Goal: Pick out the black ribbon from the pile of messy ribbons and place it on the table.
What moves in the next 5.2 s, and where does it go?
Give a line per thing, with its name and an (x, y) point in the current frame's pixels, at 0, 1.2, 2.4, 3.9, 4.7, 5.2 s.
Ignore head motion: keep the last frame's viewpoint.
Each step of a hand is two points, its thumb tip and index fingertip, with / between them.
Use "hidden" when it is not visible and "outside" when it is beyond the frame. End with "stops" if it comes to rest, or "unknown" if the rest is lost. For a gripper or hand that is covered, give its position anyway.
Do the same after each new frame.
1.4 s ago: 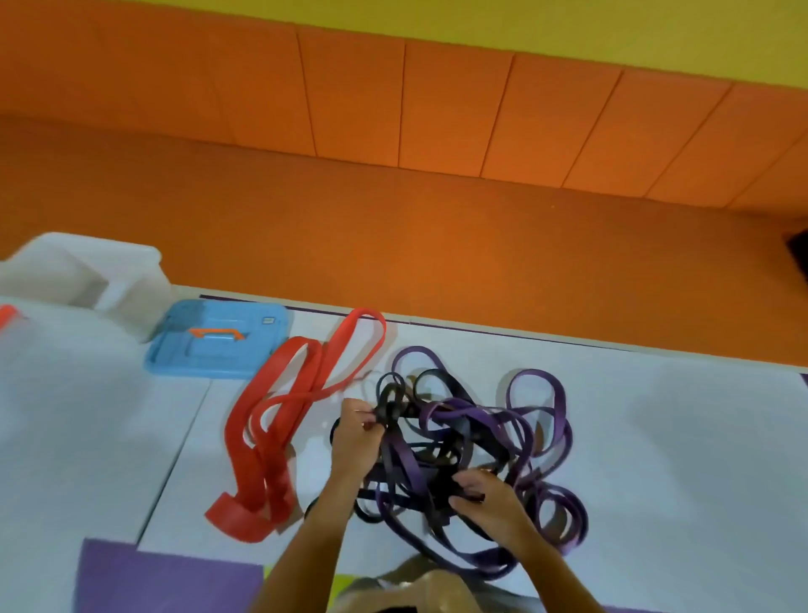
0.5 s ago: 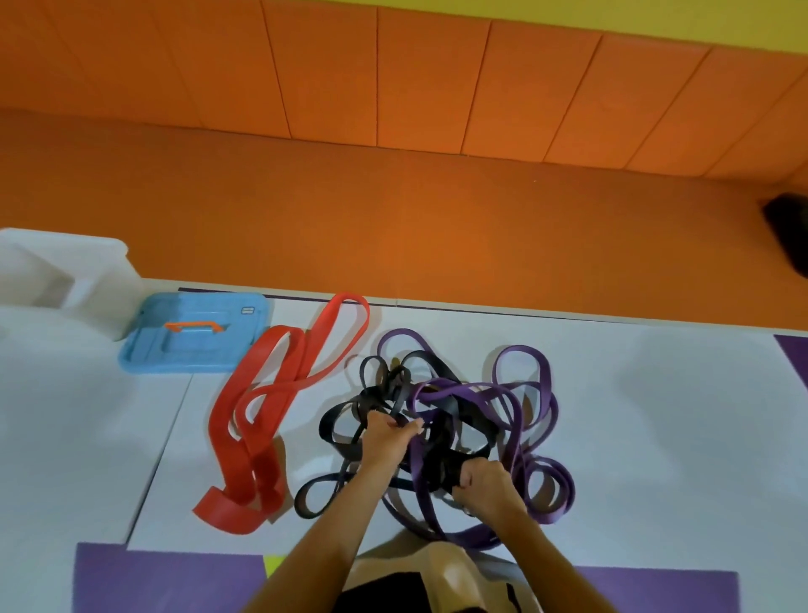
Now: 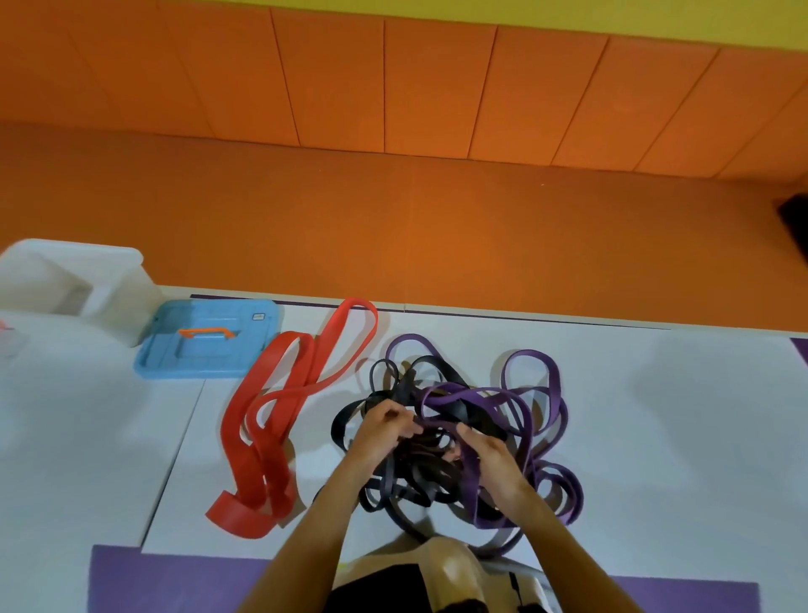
black ribbon: (414, 455) (427, 456) (427, 458) (395, 447) (425, 449) (435, 476)
left hand: (410, 414)/(411, 420) (434, 453)/(429, 421) (405, 401)/(408, 389) (367, 391)/(371, 410) (390, 391)/(408, 418) (398, 441)/(375, 431)
right hand: (458, 425)/(445, 453) (504, 452)/(508, 468) (496, 449)/(497, 472) (475, 474)/(476, 445) (528, 441)/(523, 432) (530, 467)/(526, 442)

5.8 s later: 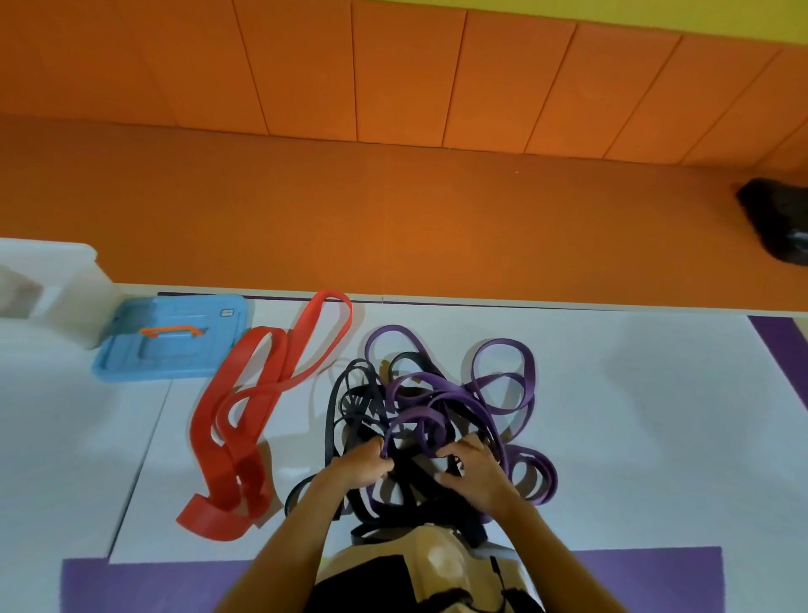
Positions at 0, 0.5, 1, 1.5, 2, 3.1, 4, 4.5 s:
black ribbon: (401, 468) (397, 460) (418, 458) (426, 459) (427, 471) (410, 468) stops
purple ribbon: (457, 407) (454, 403) (470, 403) (475, 390) (454, 399) (478, 424) (499, 412) (515, 400)
left hand: (390, 467)/(384, 466) (386, 398)/(385, 433) (413, 377)/(402, 362) (411, 391)/(381, 381) (417, 407)/(407, 377) (411, 348)/(419, 329) (423, 402)/(426, 400) (481, 369)/(428, 368)
right hand: (437, 476)/(437, 454) (462, 455)/(483, 410) (504, 468)/(492, 449) (519, 423)/(509, 405) (466, 409)/(462, 393) (469, 415)/(488, 424) (500, 366)/(500, 353) (511, 357)/(510, 349)

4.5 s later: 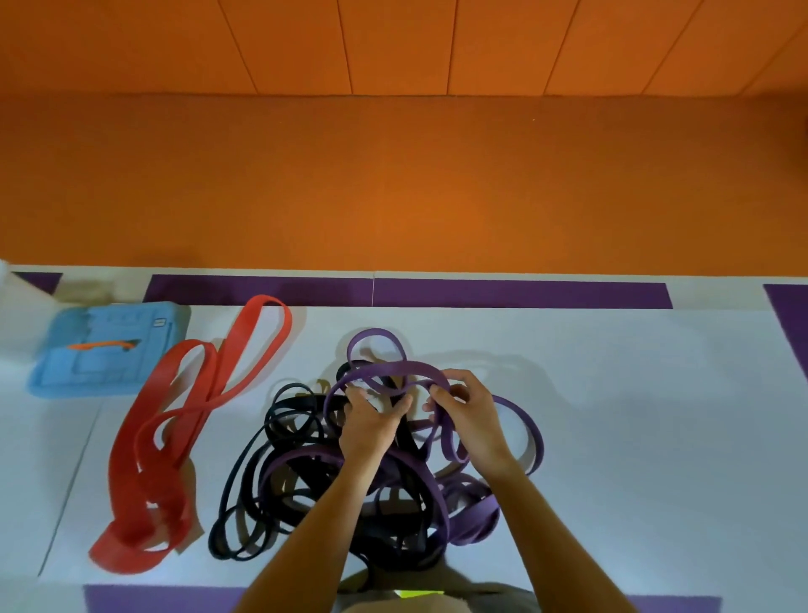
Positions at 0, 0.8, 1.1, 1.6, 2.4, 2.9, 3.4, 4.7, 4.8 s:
black ribbon: (338, 490) (311, 475) (316, 482) (329, 498) (333, 494) (331, 493) (312, 496) (335, 501) (333, 501)
purple ribbon: (442, 436) (405, 471) (396, 486) (394, 464) (360, 466) (389, 452) (389, 458) (404, 444) (403, 444)
left hand: (412, 395)/(361, 388) (349, 479)/(366, 440) (343, 472)/(356, 431) (302, 525)/(318, 461) (286, 448)/(281, 437) (311, 499)/(304, 481) (333, 511)/(340, 447) (359, 508)/(359, 442) (371, 506)/(360, 438)
right hand: (436, 389)/(436, 379) (409, 383)/(435, 358) (383, 421)/(385, 426) (407, 440)/(415, 432) (383, 480)/(378, 480) (385, 482)/(383, 494) (362, 509)/(351, 522) (446, 473)/(421, 490) (445, 469)/(420, 476)

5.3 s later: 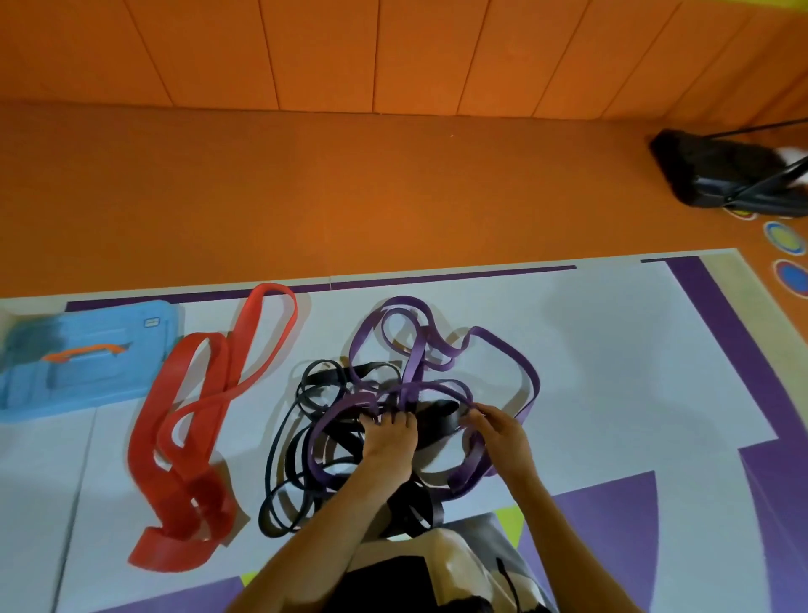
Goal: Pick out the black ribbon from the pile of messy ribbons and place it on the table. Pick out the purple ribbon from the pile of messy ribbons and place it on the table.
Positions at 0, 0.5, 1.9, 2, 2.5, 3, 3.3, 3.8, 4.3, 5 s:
black ribbon: (366, 455) (345, 460) (321, 458) (325, 457) (341, 469) (339, 460) (344, 454) (339, 445) (331, 431) (305, 440)
left hand: (394, 466)/(406, 413) (328, 434)/(353, 403) (278, 394)/(271, 370) (299, 397)/(291, 369) (337, 440)/(332, 423) (349, 427)/(289, 378) (337, 441)/(295, 415) (299, 425)/(294, 407) (286, 413)/(257, 387) (373, 429)/(373, 401)
right hand: (473, 411)/(465, 409) (473, 398)/(475, 383) (481, 393)/(486, 372) (463, 390)/(461, 371) (434, 424)/(418, 415) (389, 449)/(377, 399) (418, 427)/(427, 416) (436, 422)/(445, 429) (434, 424)/(442, 424) (460, 441)/(449, 426)

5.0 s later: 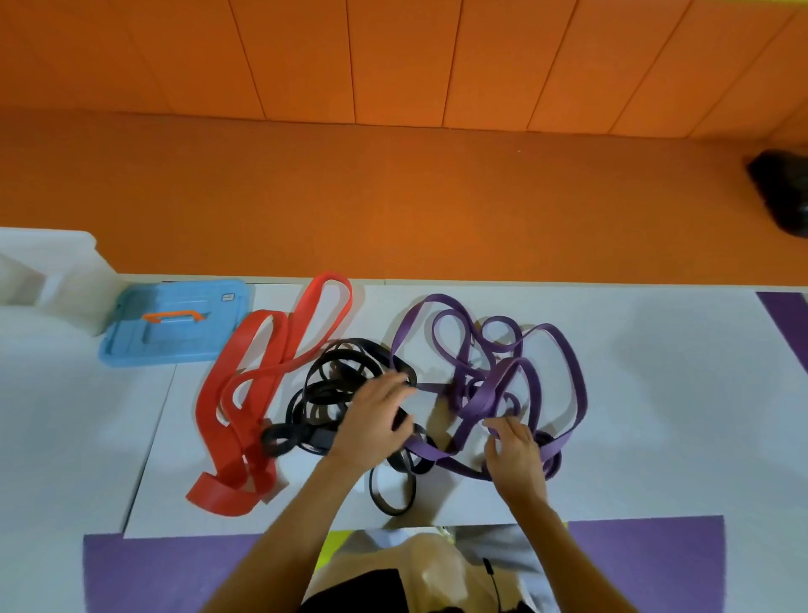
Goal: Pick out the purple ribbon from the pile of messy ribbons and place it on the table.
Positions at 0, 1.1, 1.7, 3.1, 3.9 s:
purple ribbon: (492, 386) (492, 379) (503, 378) (486, 380) (484, 370)
left hand: (411, 415)/(413, 389) (435, 422)/(412, 418) (430, 386)/(430, 382) (293, 328)/(310, 322) (336, 358)/(318, 330)
right hand: (496, 443)/(487, 427) (526, 370)/(528, 369) (576, 382)/(577, 380) (443, 431)/(450, 409) (453, 325)/(449, 331)

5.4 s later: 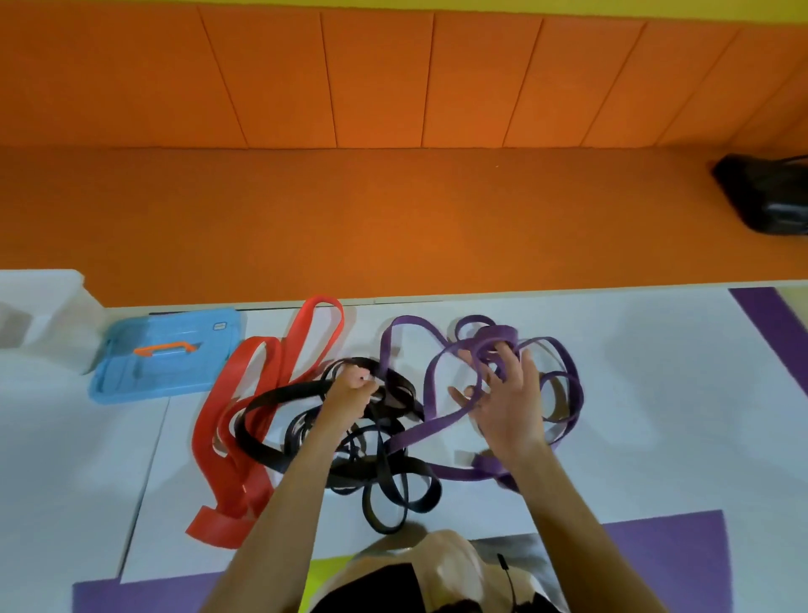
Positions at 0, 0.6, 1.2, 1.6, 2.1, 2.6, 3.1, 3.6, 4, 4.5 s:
purple ribbon: (486, 392) (486, 393) (479, 392) (480, 393) (486, 395) (496, 399) (504, 395) (498, 394) (472, 372) (481, 376)
left hand: (376, 382)/(375, 385) (377, 408)/(371, 404) (301, 370)/(316, 369) (317, 376)/(332, 381) (315, 372)/(328, 380) (309, 358)/(322, 361) (363, 370)/(374, 413) (332, 362)/(345, 368) (292, 300)/(312, 308) (309, 356)/(297, 342)
right hand: (511, 345)/(484, 341) (496, 379)/(488, 374) (467, 373)/(466, 370) (469, 378)/(467, 375) (473, 385)/(472, 382) (415, 394)/(407, 397) (385, 368)/(373, 374) (400, 393)/(392, 394) (440, 395)/(434, 403) (451, 407)/(446, 412)

